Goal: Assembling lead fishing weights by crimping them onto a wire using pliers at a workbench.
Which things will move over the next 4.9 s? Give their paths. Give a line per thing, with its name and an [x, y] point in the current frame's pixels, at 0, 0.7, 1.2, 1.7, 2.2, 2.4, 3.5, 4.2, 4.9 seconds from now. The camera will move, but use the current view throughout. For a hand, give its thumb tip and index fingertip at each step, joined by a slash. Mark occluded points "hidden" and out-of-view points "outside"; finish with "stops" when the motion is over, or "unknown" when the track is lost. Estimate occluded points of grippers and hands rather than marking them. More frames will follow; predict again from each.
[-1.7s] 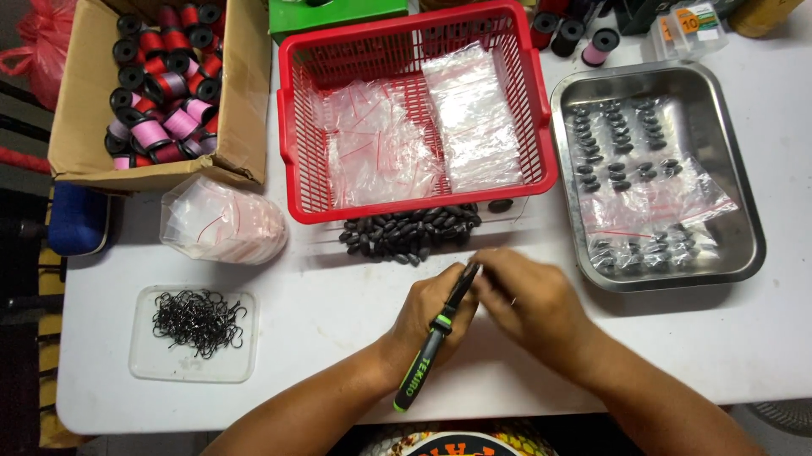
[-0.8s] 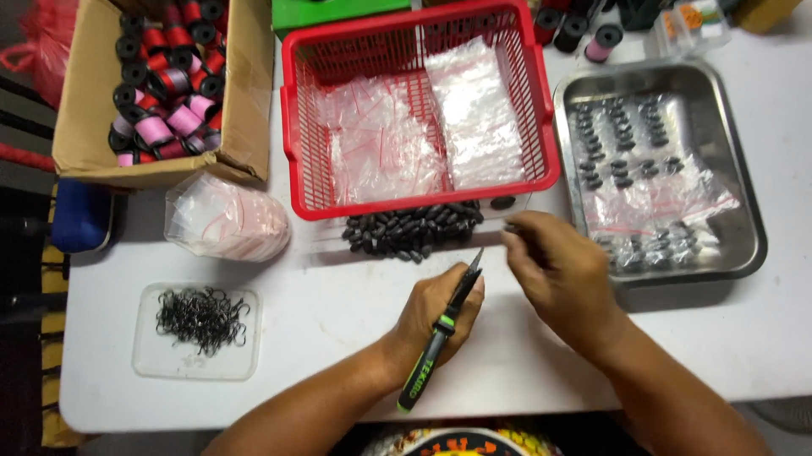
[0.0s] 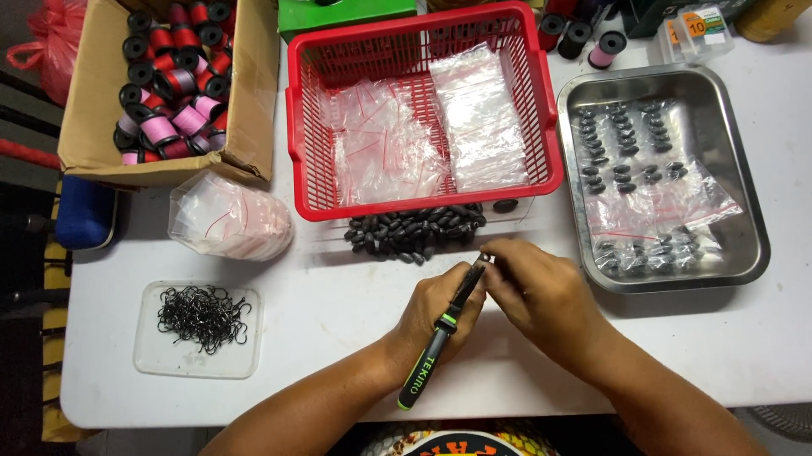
black and green needle-nose pliers: [445, 324] [442, 326] [436, 336] [423, 321] [431, 330] [441, 325] [450, 340] [444, 331] [454, 329]
oval lead fishing weight: [488, 258] [532, 223] [523, 227] [505, 247] [523, 233] [493, 260] [526, 234] [514, 244] [624, 200]
left hand: [481, 287]/[472, 302] [479, 284]/[466, 304] [482, 289]/[492, 243] [474, 278]/[498, 246] [479, 285]/[495, 291] [480, 279]/[483, 296] [485, 297]/[491, 311] [480, 288]/[482, 305] [450, 318]/[470, 292]
right hand: [484, 259]/[479, 250] [530, 238]/[527, 225] [525, 235]/[517, 230] [502, 257]/[498, 244] [526, 241]/[512, 226] [497, 270]/[487, 251] [525, 245]/[523, 230] [513, 252]/[513, 235] [620, 208]/[624, 195]

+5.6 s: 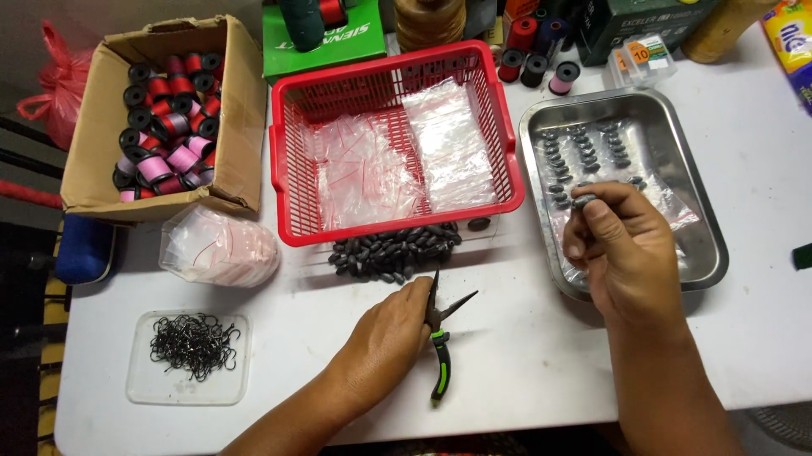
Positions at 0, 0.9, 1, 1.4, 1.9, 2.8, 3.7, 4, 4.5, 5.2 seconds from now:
oval lead fishing weight: [584, 201] [561, 208] [540, 207] [501, 216] [456, 240] [470, 243] [454, 243] [459, 241] [480, 223] [538, 198]
left hand: [413, 331]/[425, 310] [446, 306]/[447, 299] [471, 300]/[457, 296] [477, 275]/[483, 258] [444, 256]/[455, 224] [456, 264]/[471, 241] [446, 262]/[451, 225] [444, 258]/[454, 230] [451, 256]/[452, 243] [432, 316]/[434, 299]
right hand: [592, 203]/[581, 198] [564, 217]/[561, 201] [546, 219]/[540, 201] [500, 224]/[503, 208] [455, 242]/[452, 232] [464, 249]/[471, 237] [455, 250]/[457, 237] [463, 246]/[460, 233] [497, 228]/[493, 214] [534, 205]/[537, 186]

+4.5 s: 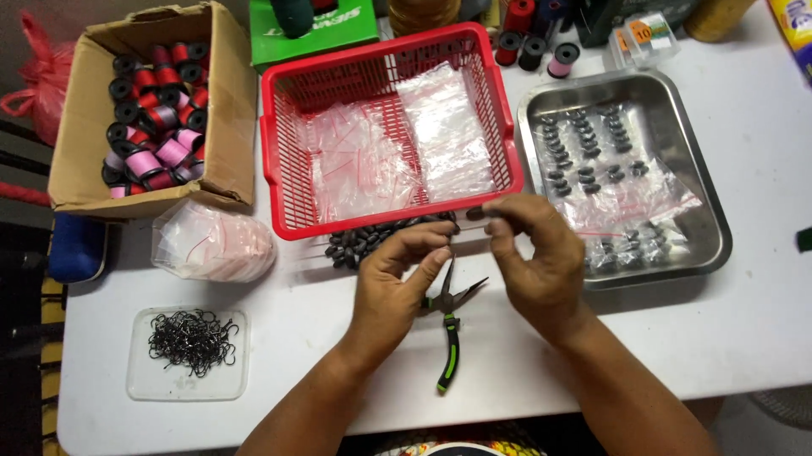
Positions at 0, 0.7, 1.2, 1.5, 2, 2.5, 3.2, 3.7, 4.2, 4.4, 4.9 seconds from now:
black and green needle-nose pliers: [448, 319] [447, 318] [421, 310] [423, 316] [405, 303] [412, 312] [407, 314] [412, 321] stops
oval lead fishing weight: [477, 214] [536, 186] [554, 178] [553, 180] [459, 241] [457, 238] [463, 233] [449, 255] stops
left hand: [448, 249]/[449, 235] [430, 309]/[432, 292] [413, 300]/[422, 292] [463, 272]/[447, 300] [442, 261]/[438, 292] [449, 272]/[437, 301] [438, 269]/[435, 301] [440, 285]/[436, 302] [439, 292]/[442, 296] [441, 292]/[441, 299] [438, 293]/[436, 307]
right hand: [494, 219]/[490, 204] [532, 194]/[535, 175] [565, 182]/[549, 171] [562, 181]/[545, 172] [459, 245]/[451, 229] [457, 239]/[452, 231] [463, 235]/[457, 224] [446, 259]/[441, 248] [439, 275]/[437, 262] [443, 274]/[440, 264] [445, 258]/[443, 251]

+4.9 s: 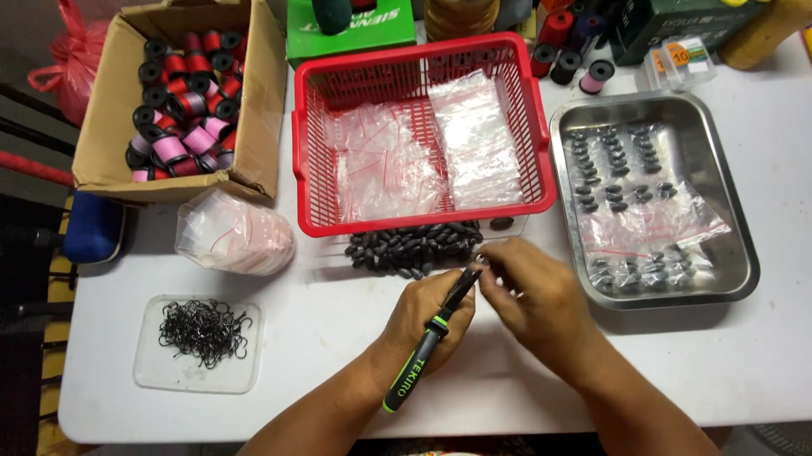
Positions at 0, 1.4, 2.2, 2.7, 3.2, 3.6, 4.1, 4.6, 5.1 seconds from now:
black and green needle-nose pliers: [436, 327] [438, 326] [435, 327] [439, 328] [434, 330] [419, 329] [467, 349] [457, 354] [451, 350]
oval lead fishing weight: [481, 258] [481, 262] hidden hidden [526, 234] [522, 229] [519, 231] [509, 237] [507, 242]
left hand: [462, 299]/[459, 313] [466, 296]/[459, 313] [462, 301]/[461, 316] [470, 297]/[459, 316] [462, 300]/[452, 317] [463, 274]/[481, 243] [512, 297]/[506, 231] [497, 299]/[498, 244] [494, 293]/[491, 243]
right hand: [475, 264]/[474, 257] [477, 272]/[475, 260] [465, 277]/[468, 264] [479, 273]/[475, 256] [522, 245]/[522, 232] [528, 228]/[517, 227] [524, 236]/[518, 228] [518, 239]/[500, 234] [517, 239]/[490, 251]

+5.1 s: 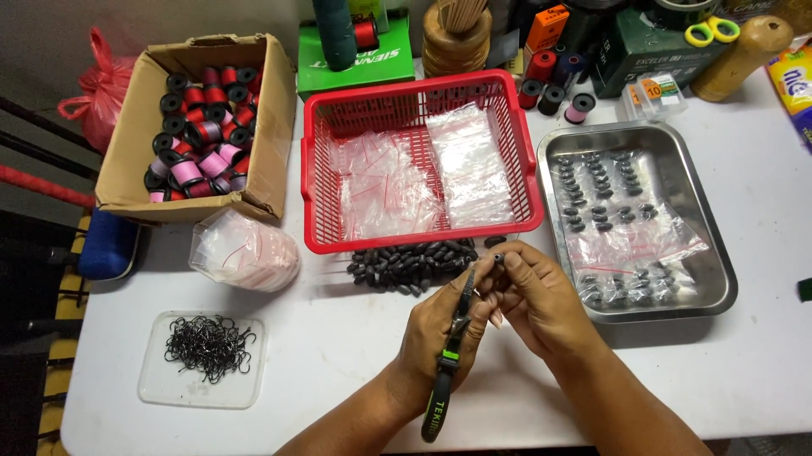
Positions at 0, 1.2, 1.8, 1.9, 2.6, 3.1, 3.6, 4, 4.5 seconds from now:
black and green needle-nose pliers: [448, 358] [446, 338] [453, 339] [454, 338] [421, 347] [368, 364] [353, 366] [355, 366] [444, 362]
oval lead fishing weight: [499, 258] [492, 273] [493, 279] [495, 272] [608, 235] [617, 219] [644, 211] [661, 211] [656, 209]
left hand: [486, 304]/[484, 258] [483, 294]/[486, 314] [482, 309]/[482, 320] [483, 309]/[487, 321] [448, 313]/[456, 314] [348, 364]/[374, 329] [337, 368]/[353, 339] [341, 369]/[358, 341] [439, 352]/[455, 328]
right hand: [508, 256]/[484, 268] [496, 282]/[486, 266] [488, 288]/[485, 277] [496, 280]/[497, 272] [605, 241]/[611, 229] [616, 226]/[621, 218] [644, 213]/[643, 212] [667, 214]/[661, 209] [657, 212]/[652, 209]

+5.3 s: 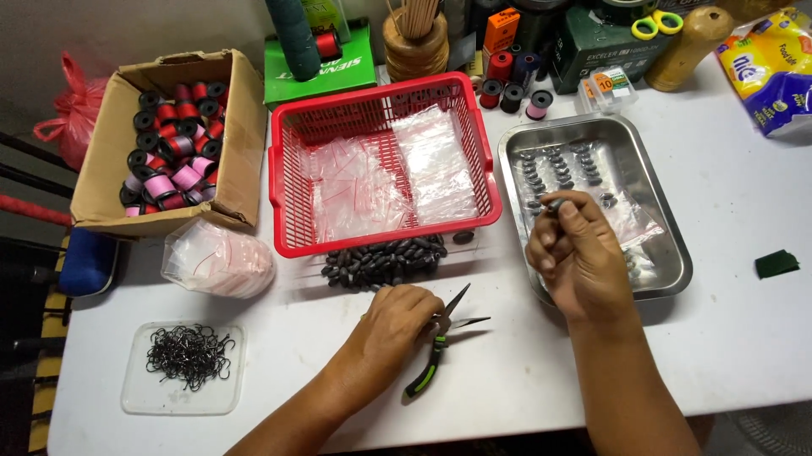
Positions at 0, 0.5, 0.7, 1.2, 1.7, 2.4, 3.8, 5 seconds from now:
black and green needle-nose pliers: [435, 338] [429, 339] [426, 334] [426, 334] [426, 334] [426, 334] [426, 334] [479, 292]
oval lead fishing weight: [556, 205] [531, 219] [475, 245] [456, 256] [417, 239] [412, 236] [389, 227] [382, 233]
left hand: [436, 324]/[438, 324] [433, 318]/[435, 319] [446, 265]/[460, 241] [454, 255]/[460, 246] [418, 240]/[414, 233] [407, 234]/[415, 238] [380, 224]/[389, 223] [374, 232]/[386, 225]
right hand: [564, 205]/[550, 204] [540, 217]/[529, 216] [472, 254]/[472, 236] [452, 259]/[452, 249] [484, 247]/[487, 232] [474, 220]/[484, 217] [491, 247]/[498, 237] [465, 294]/[455, 256]

